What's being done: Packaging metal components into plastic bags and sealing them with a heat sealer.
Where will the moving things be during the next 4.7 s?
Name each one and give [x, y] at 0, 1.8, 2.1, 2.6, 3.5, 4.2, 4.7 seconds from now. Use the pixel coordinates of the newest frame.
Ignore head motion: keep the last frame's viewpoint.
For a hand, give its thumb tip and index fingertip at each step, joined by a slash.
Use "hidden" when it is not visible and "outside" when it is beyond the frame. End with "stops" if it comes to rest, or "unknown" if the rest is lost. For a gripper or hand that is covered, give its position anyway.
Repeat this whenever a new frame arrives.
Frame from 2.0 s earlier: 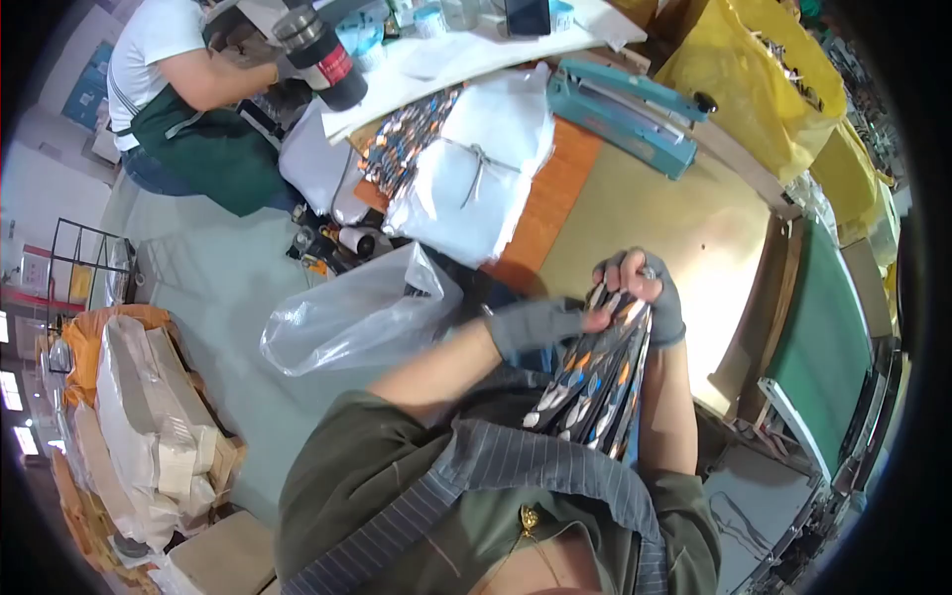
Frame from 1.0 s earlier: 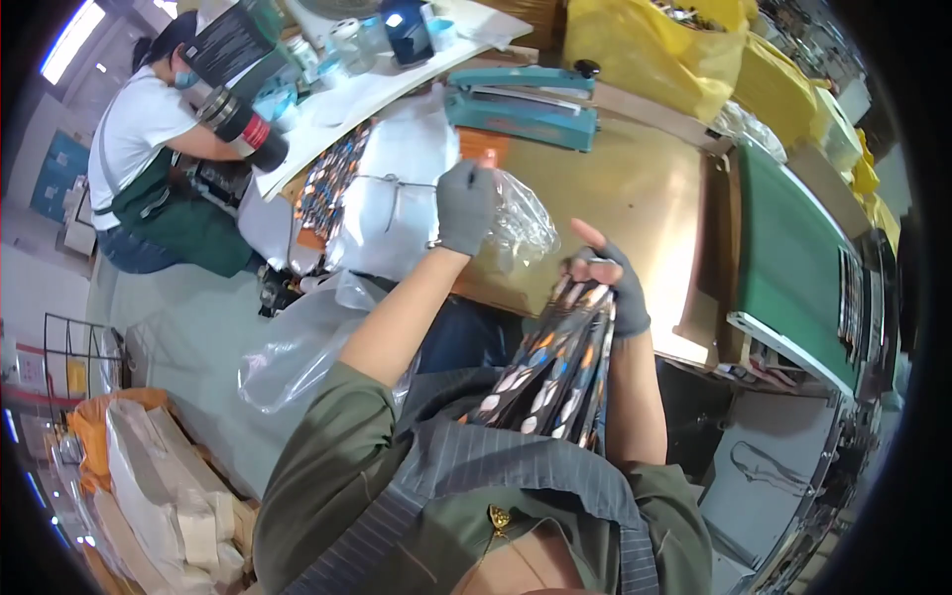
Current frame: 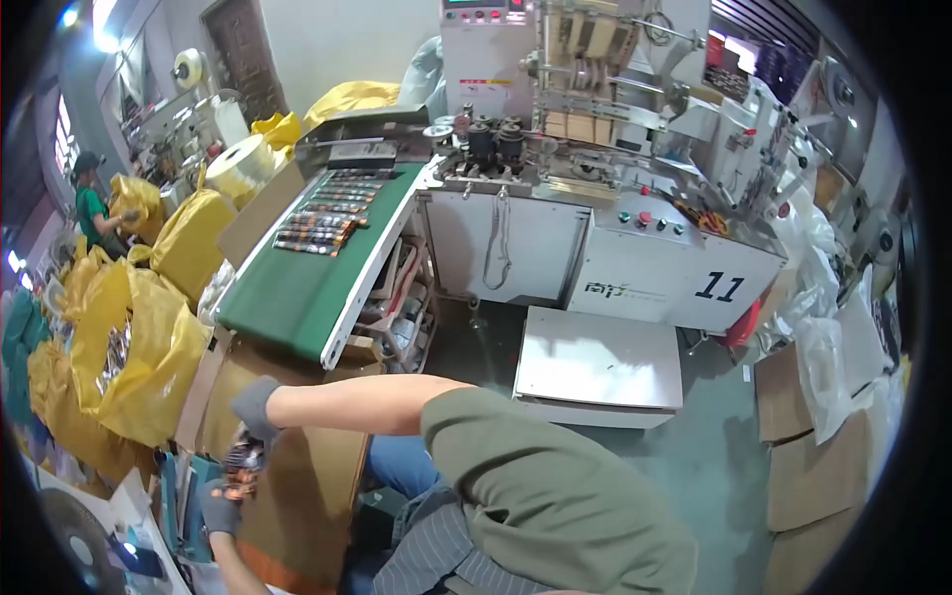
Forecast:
bundle of patterned wrapped sticks: [244, 461] [230, 536] [233, 536] [247, 548] stops
small clear plastic bag: [244, 464] [229, 536] [231, 535] [245, 547] stops
small clear plastic bag: hidden hidden hidden hidden [239, 567] [260, 586] [258, 518]
left hand: [232, 493]/[229, 490] [218, 527]/[219, 524] [225, 531]/[223, 529] [232, 551]/[233, 555] [251, 561]/[260, 549] outside [276, 542]/[284, 544]
right hand: [243, 438]/[238, 428] [166, 457]/[167, 448] [184, 456]/[187, 450] [270, 455]/[256, 435] [268, 521]/[273, 511] [300, 537]/[304, 533] [285, 496]/[296, 503]

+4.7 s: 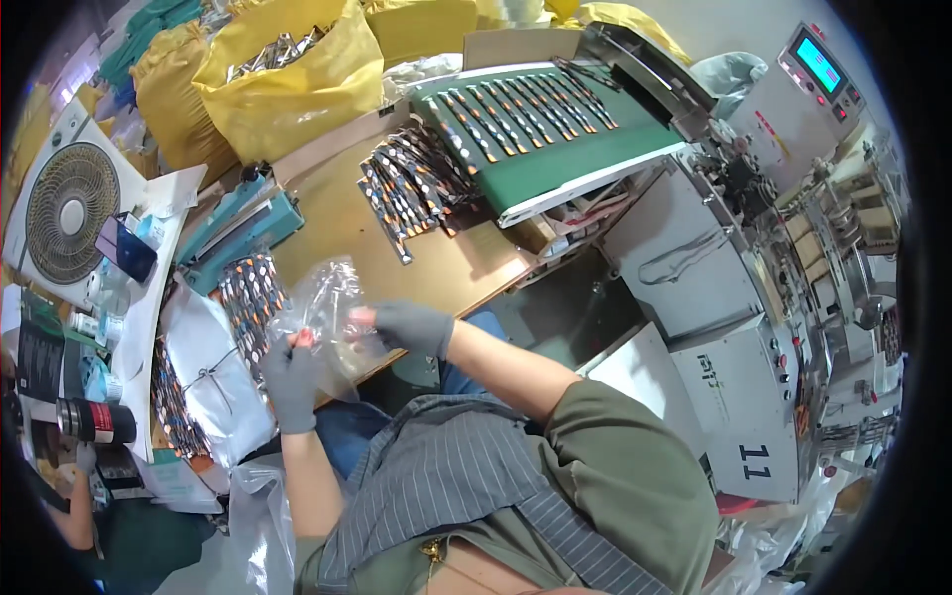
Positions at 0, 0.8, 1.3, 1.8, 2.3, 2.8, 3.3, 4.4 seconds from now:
bundle of patterned wrapped sticks: [416, 181] [416, 181] [416, 190] [372, 234] [331, 245] [392, 370] [392, 374] [304, 236]
small clear plastic bag: [327, 320] [334, 242] [280, 241] [271, 233] [271, 233] [308, 287] [366, 360] [304, 236]
left hand: [299, 336]/[304, 341] [264, 294]/[280, 280] [335, 235]/[313, 241] [359, 194]/[365, 211] [347, 280]/[309, 236] [330, 330]/[343, 311] [393, 418]/[378, 430] [259, 216]/[270, 218]
right hand: [355, 303]/[355, 315] [382, 213]/[386, 192] [423, 144]/[454, 117] [362, 202]/[371, 206] [329, 263]/[314, 198] [340, 306]/[327, 313] [415, 372]/[389, 386] [343, 147]/[354, 133]

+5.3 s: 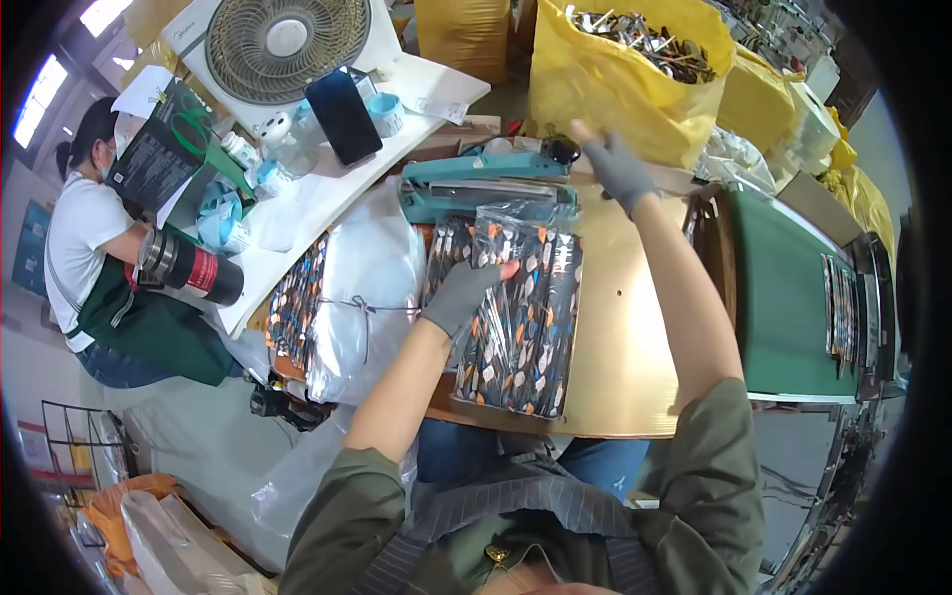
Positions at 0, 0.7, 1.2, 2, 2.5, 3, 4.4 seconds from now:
teal heat sealer with lever: [488, 183] [482, 183] [470, 188] [492, 190] stops
bundle of patterned wrapped sticks: [519, 320] [518, 309] [482, 274] [515, 300] stops
small clear plastic bag: [519, 312] [518, 304] [482, 273] [515, 299] stops
small clear plastic bag: hidden hidden hidden [399, 240] [617, 428] [589, 501] [582, 503]
few patterned stick wrappers: hidden hidden hidden [672, 231] [660, 324] [639, 380] [637, 399]
left hand: [518, 266]/[519, 261] [518, 255]/[515, 249] [476, 232]/[474, 231] [382, 216]/[371, 196] [619, 384]/[613, 392] [591, 426]/[588, 456] [571, 465]/[580, 475]
right hand: [574, 147]/[602, 149] [529, 127]/[550, 127] [544, 166]/[552, 170] [655, 259]/[668, 254] [755, 314]/[759, 294] [638, 390]/[625, 390] [771, 332]/[733, 331]

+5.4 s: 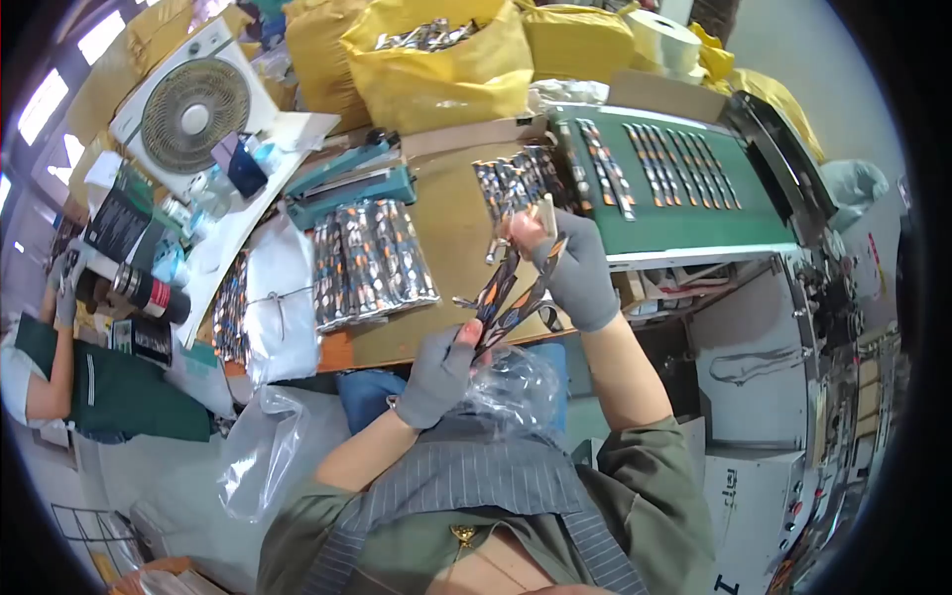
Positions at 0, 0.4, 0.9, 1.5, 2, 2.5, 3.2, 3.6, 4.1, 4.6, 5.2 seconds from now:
bundle of patterned wrapped sticks: [521, 186] [521, 186] [521, 186] [521, 186] [521, 186] [521, 186] [508, 217] [482, 228] [466, 217] [456, 367] [446, 381]
small clear plastic bag: [513, 390] [509, 343] [407, 210] [267, 221] [204, 365] [205, 333] [417, 180] [417, 180] [417, 180] [416, 224] [416, 283]
few patterned stick wrappers: [513, 293] [411, 311] [307, 163] hidden hidden hidden hidden hidden hidden hidden hidden
bare wooden chopsticks: [546, 219] [806, 253] hidden hidden hidden hidden hidden hidden hidden hidden hidden
patterned wrapped stick: hidden hidden hidden hidden [242, 300] [262, 275] hidden hidden hidden hidden hidden
left hand: [473, 325]/[483, 361] [400, 293]/[411, 288] [324, 220]/[318, 201] [234, 190]/[233, 182] [236, 319]/[228, 312] [243, 314]/[236, 306] [481, 202]/[464, 213] [479, 201]/[477, 212] [480, 271]/[467, 207] [397, 298]/[428, 303] [399, 327]/[410, 328]
right hand: [527, 223]/[518, 237] [807, 261]/[810, 262] [814, 431]/[823, 444] [694, 341]/[701, 315] [577, 284]/[569, 259] [576, 304]/[569, 284] [544, 194]/[561, 187] [486, 204]/[480, 214] [464, 249]/[477, 169] [439, 304]/[413, 289] [478, 278]/[429, 290]

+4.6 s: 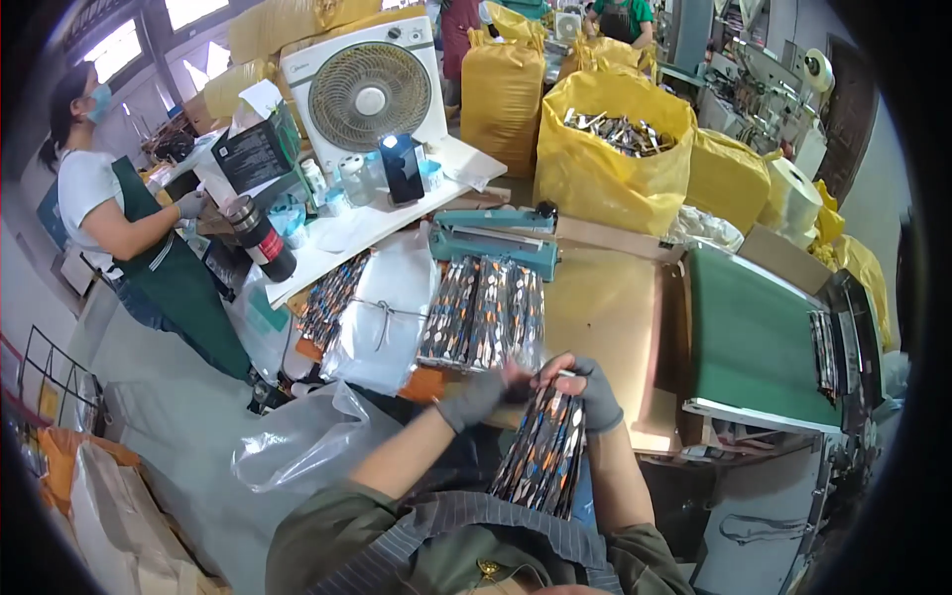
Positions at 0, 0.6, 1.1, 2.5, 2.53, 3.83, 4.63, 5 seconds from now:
bundle of patterned wrapped sticks: [503, 314] [503, 314] [503, 314] [503, 314] [500, 315] hidden [266, 429] [303, 477]
small clear plastic bag: [503, 314] [503, 314] [503, 314] [503, 314] [500, 315] hidden [266, 429] [303, 477]
bundle of patterned wrapped sticks: [544, 446] [533, 455] [577, 450] [512, 332] [504, 331] [517, 322] [213, 385] [299, 471]
small clear plastic bag: [569, 311] [550, 363] [586, 436] [514, 330] [504, 326] [516, 321] [224, 378] [298, 472]
large clear plastic sack: [312, 440] [312, 440] [312, 440] [312, 440] [312, 440] [312, 440] [330, 468] [327, 488]
left hand: [516, 364]/[534, 378] [513, 393]/[519, 396] [575, 404]/[568, 390] [523, 311]/[524, 293] [519, 311]/[520, 297] [518, 306]/[494, 297] [269, 468]/[275, 481] [269, 503]/[277, 499]
right hand: [559, 388]/[539, 365] [604, 380]/[549, 371] [634, 419]/[638, 410] [549, 252]/[566, 251] [554, 238]/[570, 239] [513, 330]/[562, 315] [263, 419]/[246, 368] [333, 465]/[310, 449]

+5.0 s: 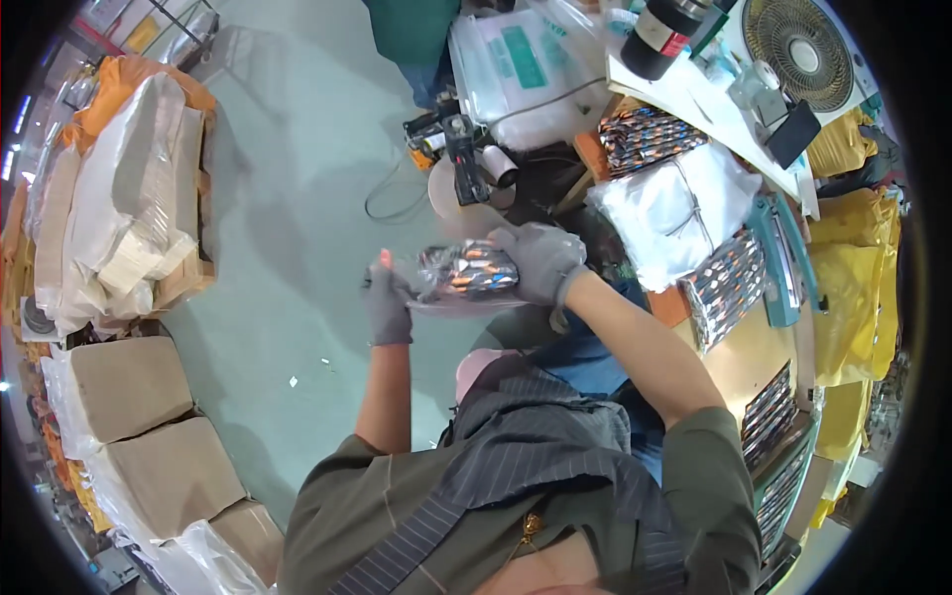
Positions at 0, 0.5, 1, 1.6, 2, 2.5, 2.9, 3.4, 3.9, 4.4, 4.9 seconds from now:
bundle of patterned wrapped sticks: [470, 277] [504, 307] [483, 259] hidden hidden hidden hidden hidden hidden hidden hidden
small clear plastic bag: [470, 277] [504, 307] [483, 259] hidden hidden hidden hidden hidden hidden hidden hidden
bundle of patterned wrapped sticks: [469, 265] [502, 299] [491, 253] hidden hidden hidden hidden hidden hidden hidden hidden
small clear plastic bag: [469, 265] [502, 299] [491, 253] hidden hidden hidden hidden hidden hidden hidden hidden
large clear plastic sack: [461, 290] [493, 292] [473, 259] [532, 239] [532, 239] [532, 239] [532, 239] hidden hidden hidden hidden
small clear plastic bag: hidden hidden hidden [698, 225] [647, 189] [731, 404] [768, 311] hidden hidden hidden [794, 390]
bundle of patterned wrapped sticks: [768, 416] [768, 416] [768, 416] [768, 416] [768, 416] [768, 416] [768, 416] [766, 403] [782, 397] [724, 445] [670, 451]
left hand: [382, 264]/[395, 265] [393, 278]/[404, 266] [377, 243]/[394, 251] [681, 233]/[673, 220] [652, 134]/[654, 138] [757, 384]/[740, 405] [771, 359]/[772, 347] [774, 391]/[766, 382] [753, 359]/[769, 338] [737, 394]/[750, 392] [773, 416]/[776, 407]
right hand: [512, 287]/[499, 248] [540, 301]/[525, 269] [565, 268]/[537, 202] [680, 419]/[694, 409] [686, 449]/[693, 441] [725, 409]/[722, 418] [775, 490]/[776, 501] [778, 390]/[771, 402] [786, 410]/[812, 385] [780, 400]/[801, 387] [750, 366]/[750, 350]

